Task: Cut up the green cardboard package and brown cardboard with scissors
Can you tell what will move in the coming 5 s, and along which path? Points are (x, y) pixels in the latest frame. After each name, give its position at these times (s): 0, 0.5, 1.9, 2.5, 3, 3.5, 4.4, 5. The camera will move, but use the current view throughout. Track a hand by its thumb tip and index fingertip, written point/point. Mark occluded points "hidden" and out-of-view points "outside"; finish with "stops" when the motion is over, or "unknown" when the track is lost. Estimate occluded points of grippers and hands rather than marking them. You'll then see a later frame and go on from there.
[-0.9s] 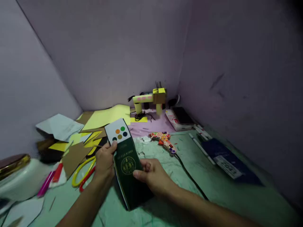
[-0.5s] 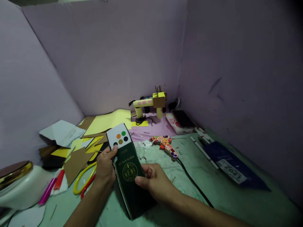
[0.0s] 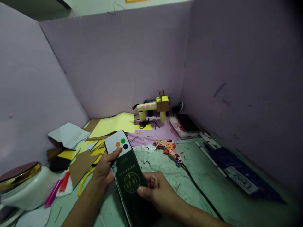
green cardboard package with white dotted flap: (131, 180) (131, 181) (135, 168) (136, 166) (139, 166) (155, 151) (168, 138) (175, 132)
scissors with red and yellow handles: (89, 176) (89, 176) (89, 176) (89, 176) (89, 176) (97, 170) (91, 173) (114, 180)
left hand: (123, 149)/(123, 144) (125, 150)/(122, 145) (138, 163)/(134, 166) (136, 161)/(134, 162) (134, 155)/(137, 156) (104, 170)/(107, 166) (103, 167)/(105, 161) (120, 179)/(126, 162)
right hand: (133, 194)/(135, 193) (135, 195)/(137, 192) (140, 139)/(143, 147) (145, 141)/(134, 146) (147, 141)/(137, 147) (164, 134)/(154, 134) (181, 126)/(171, 123) (190, 119)/(181, 112)

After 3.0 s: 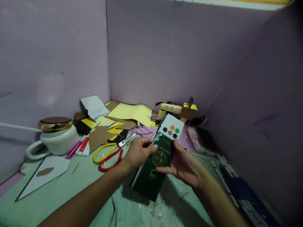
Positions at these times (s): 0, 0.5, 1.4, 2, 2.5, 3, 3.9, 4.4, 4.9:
green cardboard package with white dotted flap: (159, 158) (174, 151) (193, 145) (204, 142) (206, 143) (204, 145) (205, 145) (203, 145) (197, 147)
scissors with red and yellow handles: (117, 149) (120, 146) (122, 146) (138, 161) (144, 163) (144, 164) hidden hidden hidden
left hand: (160, 147)/(160, 149) (122, 148)/(123, 146) (128, 146)/(128, 141) (136, 162)/(143, 149) (133, 176)/(148, 153) (134, 173)/(148, 153) unknown
right hand: (172, 139)/(159, 141) (189, 140)/(180, 136) (210, 139)/(205, 132) (227, 136)/(220, 126) (234, 134)/(220, 126) (233, 135)/(221, 126) (232, 135)/(216, 128) (230, 136)/(216, 128) (224, 137)/(204, 132)

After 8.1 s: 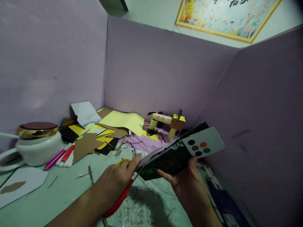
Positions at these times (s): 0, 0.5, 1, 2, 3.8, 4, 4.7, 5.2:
green cardboard package with white dotted flap: (174, 158) (173, 158) (170, 160) (169, 159) (165, 161) (165, 160) (161, 162) (162, 163)
scissors with red and yellow handles: (132, 174) (133, 174) (136, 173) (133, 174) hidden (138, 171) stops
left hand: (120, 177)/(140, 155) (124, 183)/(142, 159) (136, 173)/(140, 157) (127, 176)/(139, 158) unknown
right hand: (191, 152)/(181, 144) (190, 152)/(179, 144) (185, 153)/(176, 144) (185, 154)/(177, 145) (179, 156)/(169, 148) (180, 156)/(167, 148) (173, 155)/(163, 151) (176, 156)/(171, 150)

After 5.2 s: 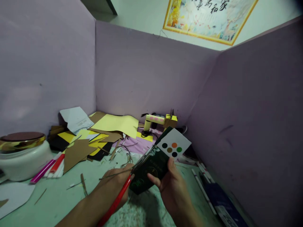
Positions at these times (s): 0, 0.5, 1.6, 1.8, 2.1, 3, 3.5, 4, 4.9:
scissors with red and yellow handles: (131, 174) (132, 176) (135, 178) (136, 175) (137, 174) (141, 174) (141, 173) stops
left hand: (130, 175)/(136, 176) (132, 180)/(140, 172) (127, 189)/(136, 177) (134, 183)/(138, 171) (135, 178)/(139, 171) (135, 179)/(143, 165) (136, 179)/(142, 169) (136, 176)/(141, 167) (136, 174)/(139, 169)
right hand: (167, 155)/(163, 150) (169, 155)/(163, 153) (166, 157)/(161, 155) (166, 156)/(160, 155) (164, 157)/(157, 155) (169, 157)/(161, 155) (169, 158)/(160, 155) (167, 160)/(157, 157) (166, 161)/(156, 159)

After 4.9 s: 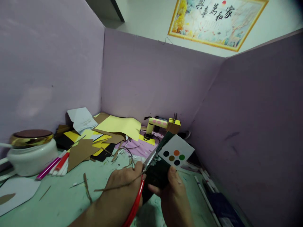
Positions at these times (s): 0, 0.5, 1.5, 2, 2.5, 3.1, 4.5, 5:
green cardboard package with white dotted flap: (160, 170) (158, 173) (156, 174) (155, 176) (151, 181) (145, 195) (153, 202) (155, 207)
scissors with red and yellow handles: (143, 174) (145, 174) (144, 172) (145, 169) (141, 166) (100, 160) stops
left hand: (139, 177)/(141, 172) (144, 171)/(146, 166) (146, 169)/(146, 167) (146, 167)/(146, 168) (145, 164)/(145, 171) (102, 160)/(97, 160) (158, 179)/(151, 166) unknown
right hand: (169, 165)/(159, 163) (166, 167)/(156, 166) (164, 167)/(154, 164) (163, 168)/(152, 165) (159, 166)/(150, 167) (154, 168)/(147, 170) (162, 168)/(149, 167) (165, 165)/(159, 172)

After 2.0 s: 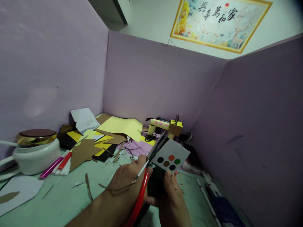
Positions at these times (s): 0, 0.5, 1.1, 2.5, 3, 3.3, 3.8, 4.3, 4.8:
green cardboard package with white dotted flap: (157, 178) (153, 183) (146, 197) (155, 204) (158, 210) (152, 209) (156, 203) (147, 206) (145, 205)
scissors with red and yellow handles: (146, 170) (143, 168) (102, 161) stops
left hand: (148, 168)/(148, 169) (148, 166)/(147, 173) (104, 160)/(99, 160) (160, 181)/(153, 167) unknown
right hand: (165, 170)/(154, 166) (162, 167)/(152, 168) (156, 170)/(149, 172) (164, 169)/(151, 168) (168, 167)/(161, 174) (164, 169)/(160, 179) (165, 169)/(160, 176) (162, 172)/(155, 176) (161, 170)/(157, 174)

